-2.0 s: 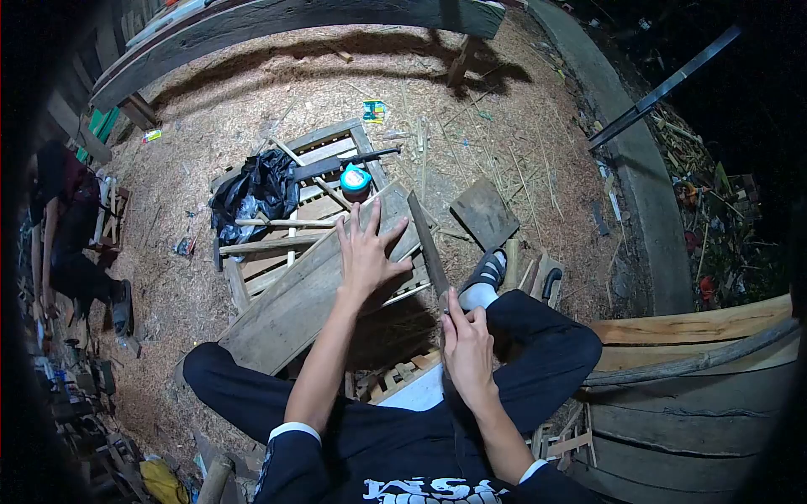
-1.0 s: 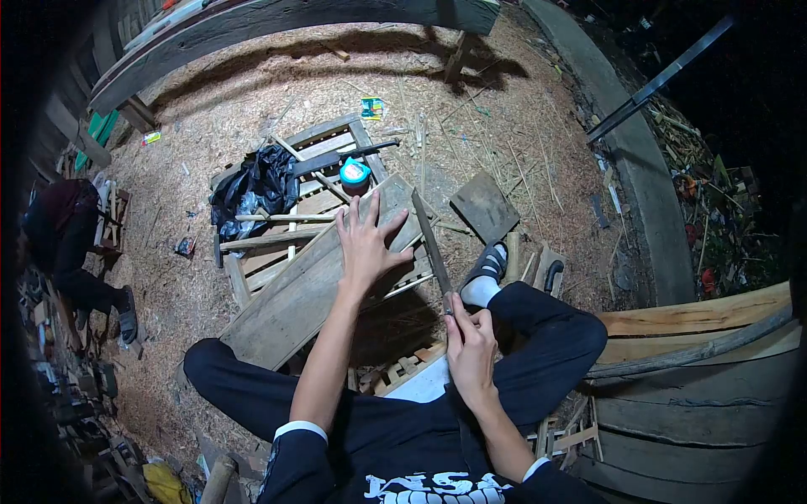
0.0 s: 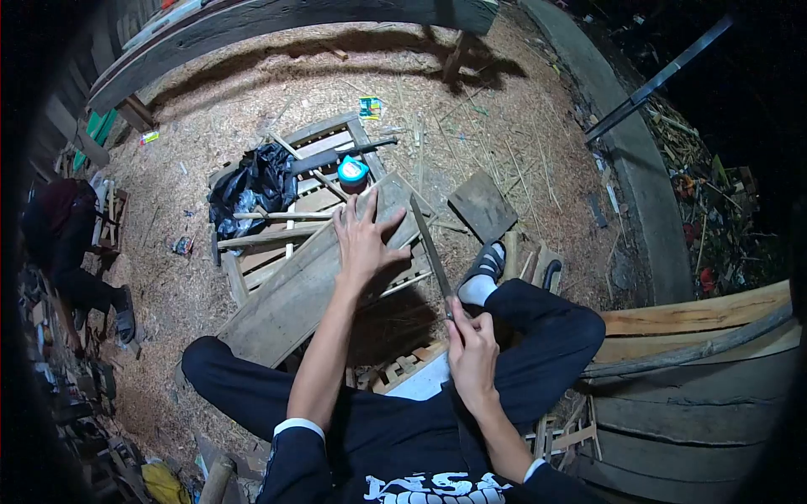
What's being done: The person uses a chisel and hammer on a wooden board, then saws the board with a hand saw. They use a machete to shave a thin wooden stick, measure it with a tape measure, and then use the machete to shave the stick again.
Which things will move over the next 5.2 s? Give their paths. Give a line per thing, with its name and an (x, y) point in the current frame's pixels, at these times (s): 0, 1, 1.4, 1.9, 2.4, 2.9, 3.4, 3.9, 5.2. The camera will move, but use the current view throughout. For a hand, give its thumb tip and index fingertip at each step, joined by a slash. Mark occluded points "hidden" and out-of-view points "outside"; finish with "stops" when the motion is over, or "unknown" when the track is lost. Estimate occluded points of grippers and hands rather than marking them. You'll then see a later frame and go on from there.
hand saw with brown handle: (436, 263) (435, 258) (439, 263) (429, 250) (428, 246) (433, 254) (432, 251) (437, 263) (439, 273)
right hand: (449, 323)/(453, 294) (448, 320)/(454, 293) (452, 323)/(457, 294) (442, 306)/(447, 280) (439, 304)/(444, 277) (443, 307)/(447, 280) (445, 306)/(449, 279) (449, 321)/(455, 294) (451, 315)/(459, 295)

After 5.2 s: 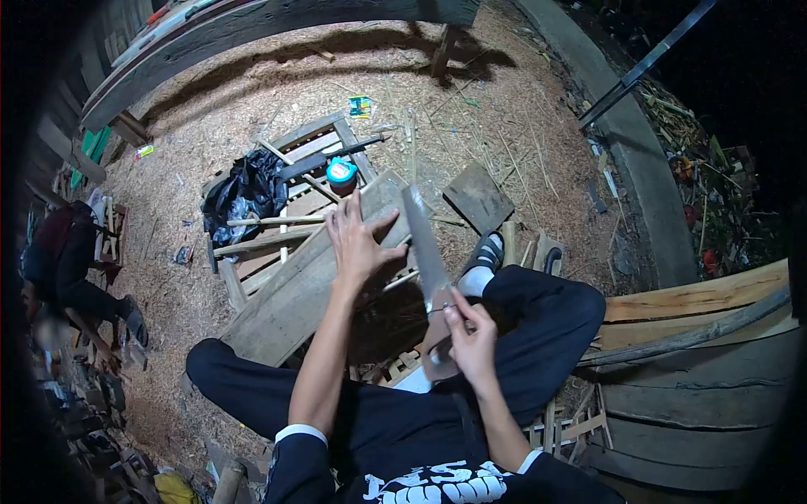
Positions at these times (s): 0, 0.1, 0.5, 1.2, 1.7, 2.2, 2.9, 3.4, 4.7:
hand saw with brown handle: (431, 267) (442, 247) (454, 202) (427, 181) (427, 177) (427, 179) (280, 207) (287, 215) (287, 215)
wide grey wooden board: (315, 277) (317, 274) (326, 270) (330, 271) (333, 270) (332, 271) (331, 277) (331, 277) (311, 293)
left hand: (401, 248)/(394, 209) (406, 244)/(396, 209) (399, 212)/(398, 198) (394, 202)/(389, 198) (411, 205)/(408, 194) (405, 217)/(399, 202) (347, 302)/(326, 258) (364, 290)/(346, 240) (332, 289)/(327, 270)
right hand: (445, 309)/(452, 288) (458, 294)/(468, 272) (465, 234)/(474, 214) (434, 206)/(437, 189) (433, 207)/(435, 194) (436, 207)/(438, 196) (310, 221)/(296, 209) (404, 235)/(399, 197) (422, 245)/(419, 223)

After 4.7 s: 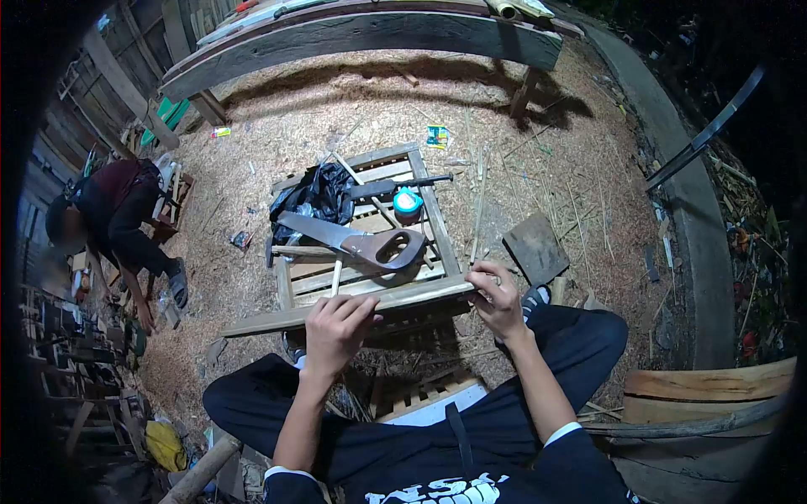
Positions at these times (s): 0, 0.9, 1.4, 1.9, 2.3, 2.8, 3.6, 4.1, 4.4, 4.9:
wide grey wooden board: (356, 309) (371, 310) (369, 309) (368, 297) (368, 297) (368, 297) (368, 297) (368, 297) (368, 297) (368, 312)
machete with curved black handle: (589, 277) (589, 277) (589, 277) (589, 277) (589, 277) (596, 349) (596, 310) (577, 233) (530, 258) (488, 283)
left hand: (375, 312)/(374, 294) (439, 283)/(440, 268) (438, 277)/(439, 266) (448, 285)/(448, 273) (603, 324)/(614, 310) (615, 327)/(619, 316) (624, 297)/(637, 281) (549, 325)/(533, 291) (488, 361)/(479, 328) (439, 318)/(442, 262)
right hand: (468, 289)/(469, 270) (467, 271)/(474, 262) (466, 270)/(475, 271) (486, 272)/(493, 258) (632, 342)/(639, 333) (612, 344)/(619, 340) (604, 316)/(612, 303) (573, 277)/(603, 238) (497, 287)/(503, 277) (473, 328)/(495, 307)

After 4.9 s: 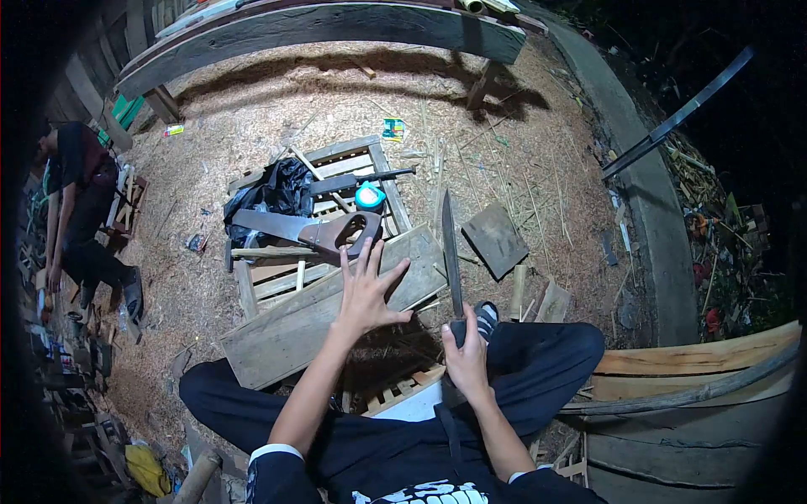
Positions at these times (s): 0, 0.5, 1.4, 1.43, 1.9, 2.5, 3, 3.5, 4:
machete with curved black handle: (454, 275) (441, 280) (440, 294) (441, 294) (440, 296) (445, 293) stops
right hand: (446, 322)/(466, 299) (435, 321)/(453, 298) (436, 340)/(453, 318) (435, 340)/(453, 318) (432, 339)/(449, 319) (435, 338)/(454, 315) (433, 335)/(451, 315) (439, 337)/(457, 316) (440, 332)/(457, 310)

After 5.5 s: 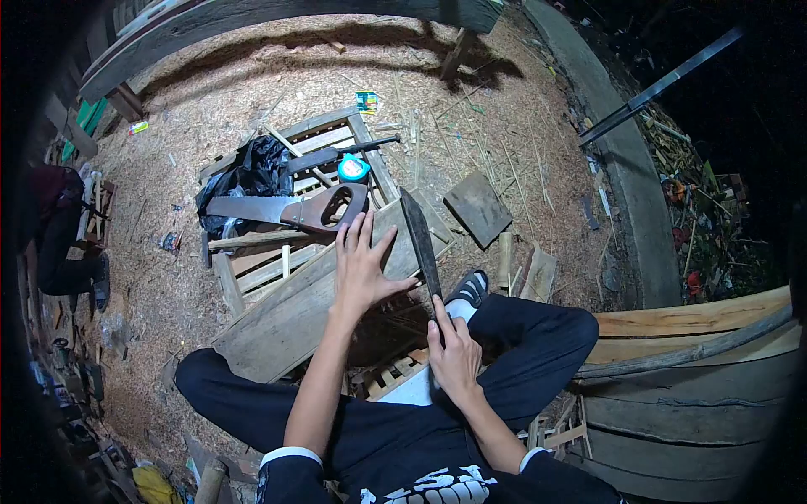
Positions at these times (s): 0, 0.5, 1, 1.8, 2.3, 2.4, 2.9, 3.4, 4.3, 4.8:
right hand: (432, 323)/(436, 294) (440, 322)/(443, 294) (437, 320)/(440, 296) (444, 312)/(448, 291) (444, 318)/(447, 295) (441, 318)/(445, 295) (444, 317)/(447, 294) (444, 309)/(450, 285) (450, 305)/(454, 286) (444, 302)/(448, 289)

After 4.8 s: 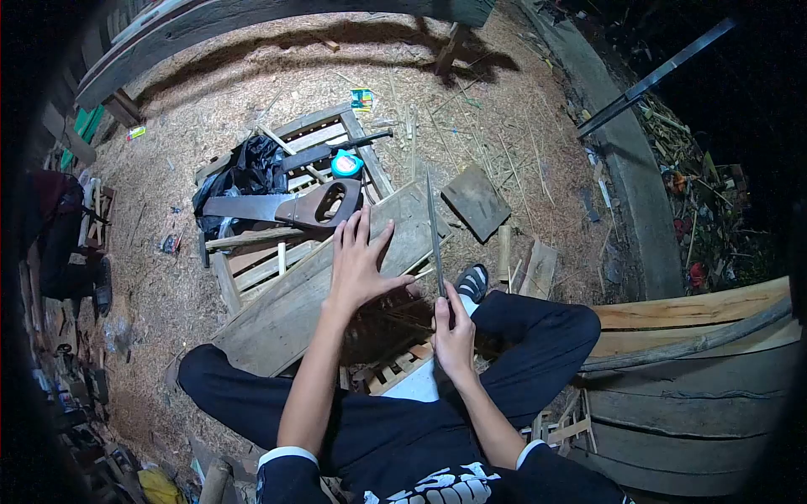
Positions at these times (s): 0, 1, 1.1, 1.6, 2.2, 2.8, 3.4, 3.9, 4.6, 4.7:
right hand: (440, 295)/(444, 283) (431, 292)/(436, 287) (426, 282)/(429, 282) (435, 275)/(433, 283) (434, 296)/(435, 302) (453, 293)/(432, 309) (437, 299)/(439, 302) (440, 293)/(438, 301) (439, 289)/(441, 295) (445, 283)/(438, 293)

